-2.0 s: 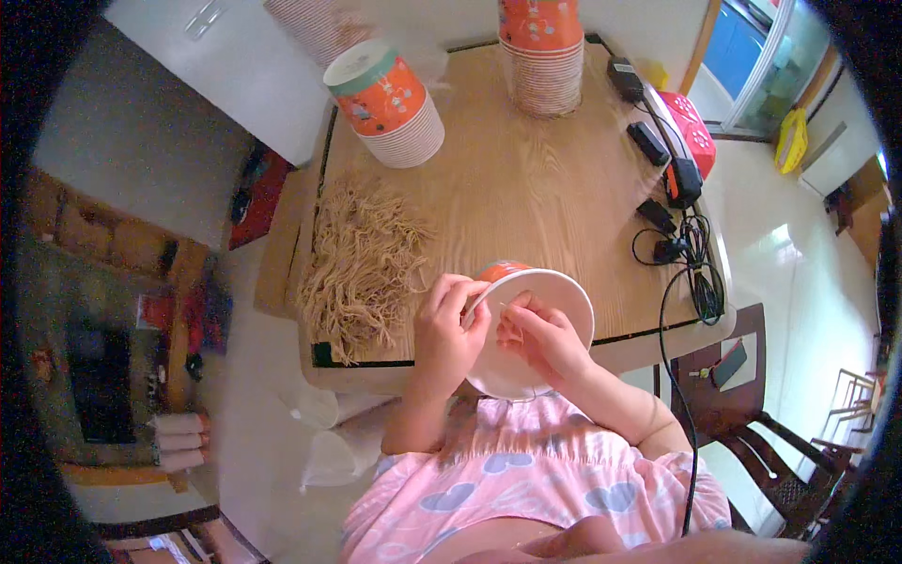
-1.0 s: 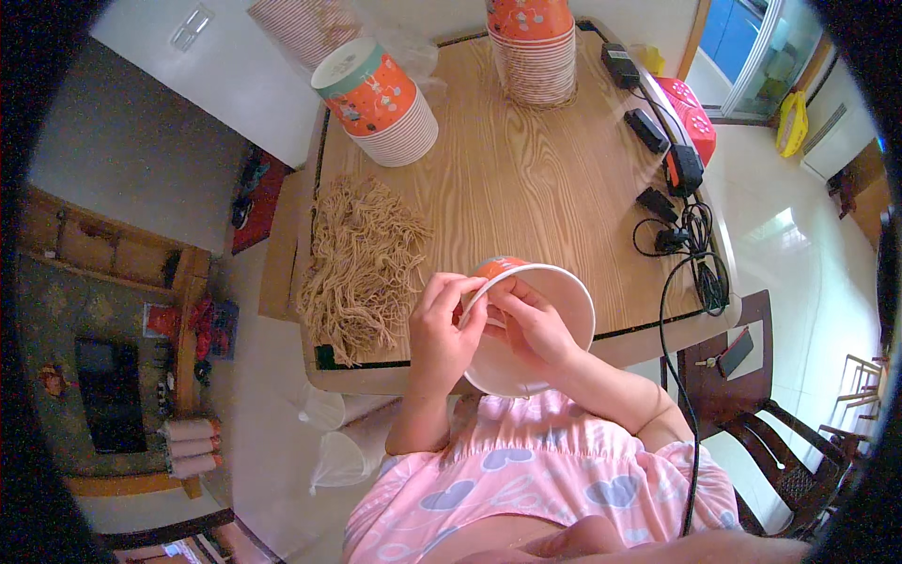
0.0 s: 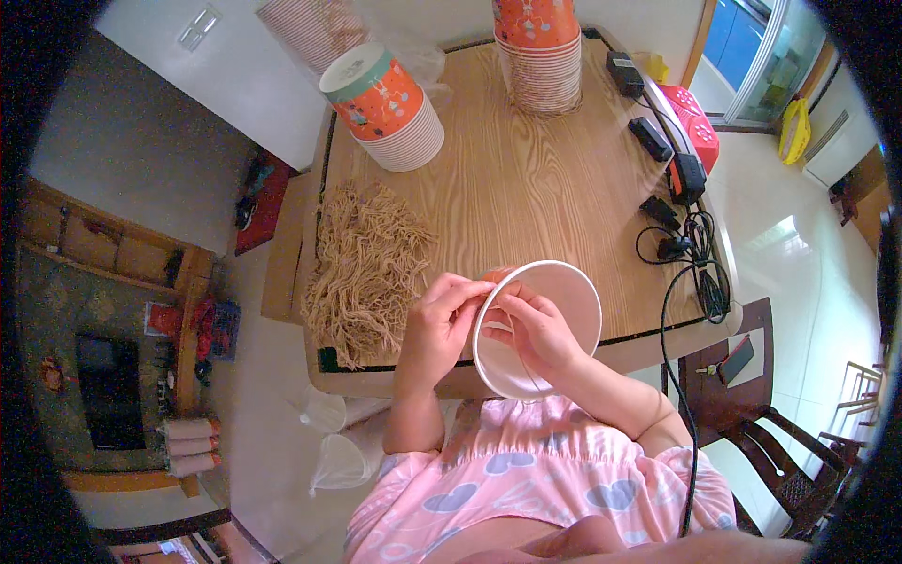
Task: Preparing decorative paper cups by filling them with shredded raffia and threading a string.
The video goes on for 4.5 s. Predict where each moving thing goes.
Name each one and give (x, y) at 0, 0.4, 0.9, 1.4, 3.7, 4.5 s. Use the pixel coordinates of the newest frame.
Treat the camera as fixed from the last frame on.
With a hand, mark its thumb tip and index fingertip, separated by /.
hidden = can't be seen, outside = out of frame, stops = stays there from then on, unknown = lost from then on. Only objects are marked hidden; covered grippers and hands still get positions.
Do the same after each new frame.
orange paper cup with white interior: (536, 329) (535, 332) (537, 320) (536, 329) (551, 319) (558, 320)
tan twine string: (524, 367) (530, 372) (491, 302) (525, 363) (527, 248) (534, 250)
left hand: (476, 300)/(486, 283) (480, 298)/(480, 291) (476, 290)/(476, 282) (489, 293)/(494, 275) (526, 237)/(530, 236) (533, 246)/(534, 248)
right hand: (505, 294)/(495, 296) (504, 294)/(491, 291) (512, 292)/(503, 296) (503, 300)/(497, 305) (521, 226)/(525, 227) (526, 221)/(539, 238)

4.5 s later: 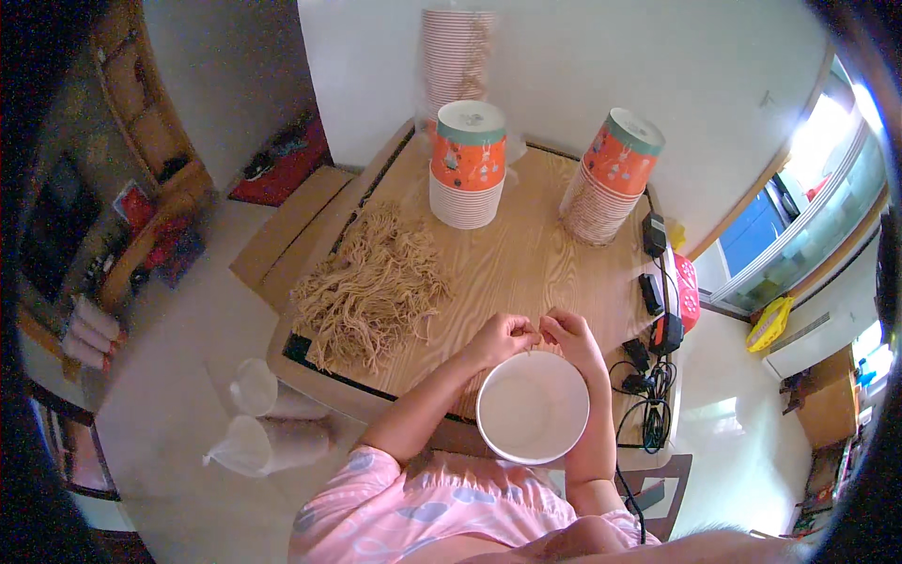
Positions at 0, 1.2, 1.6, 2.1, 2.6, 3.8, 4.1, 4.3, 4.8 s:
tan twine string: (537, 343) (539, 328) (526, 328) (524, 329) (533, 327) stops
left hand: (537, 339)/(535, 341) (541, 320)/(540, 318) (534, 309)/(532, 313) (534, 307)/(533, 313) (536, 312)/(534, 315) (524, 313)/(525, 312) (527, 319)/(528, 317) (533, 319)/(533, 318) (535, 320)/(535, 319)
right hand: (543, 317)/(547, 335) (540, 323)/(548, 326) (538, 358)/(535, 345) (532, 361)/(530, 336) (538, 347)/(543, 323) (542, 360)/(532, 344) (541, 344)/(538, 329) (537, 335)/(538, 327) (543, 321)/(542, 324)

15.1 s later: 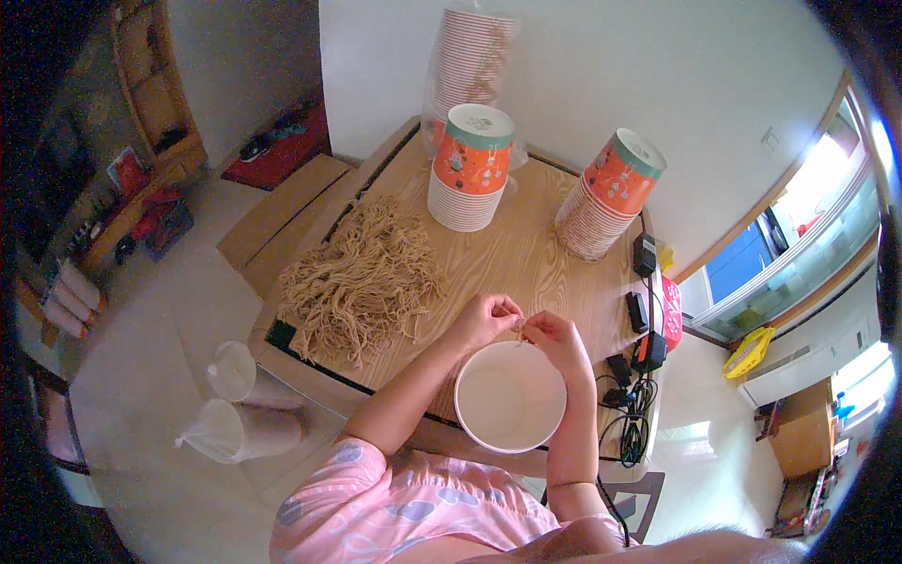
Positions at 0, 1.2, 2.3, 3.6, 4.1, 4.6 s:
orange paper cup with white interior: (510, 395) (510, 395) (509, 394) (508, 392) (508, 392) (511, 429)
tan twine string: (520, 330) (525, 333) (530, 327) (537, 322) (536, 314) (517, 374)
left hand: (518, 318)/(518, 318) (519, 329)/(522, 326) (529, 307)/(527, 311) (538, 316)/(540, 309) (543, 294)/(549, 286) (515, 344)/(519, 319)
right hand: (524, 332)/(524, 331) (526, 332)/(530, 328) (530, 328)/(537, 323) (547, 307)/(547, 312) (533, 328)/(534, 331) (526, 376)/(523, 373)

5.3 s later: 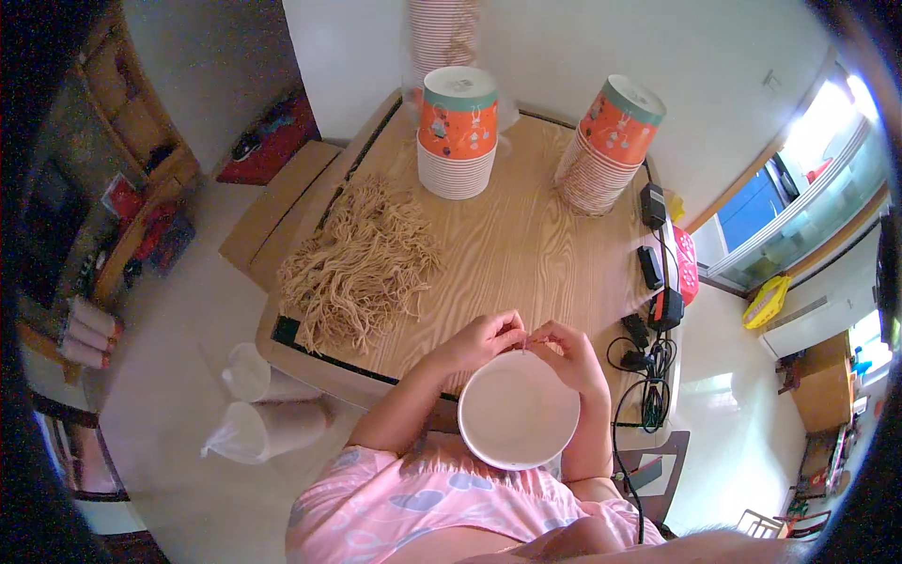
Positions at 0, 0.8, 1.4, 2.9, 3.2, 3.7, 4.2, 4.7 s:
orange paper cup with white interior: (519, 409) (528, 408) (531, 404) (525, 396) (526, 395) stops
tan twine string: (524, 345) (542, 337) (539, 331) (536, 334) (538, 330) stops
left hand: (525, 337)/(521, 339) (537, 342)/(534, 342) (539, 332)/(534, 328) (545, 317)/(541, 321) stops
right hand: (533, 349)/(531, 346) (547, 312)/(551, 320) (551, 315)/(557, 326) (544, 334)/(545, 328) (545, 327)/(545, 324) (548, 315)/(551, 313) stops

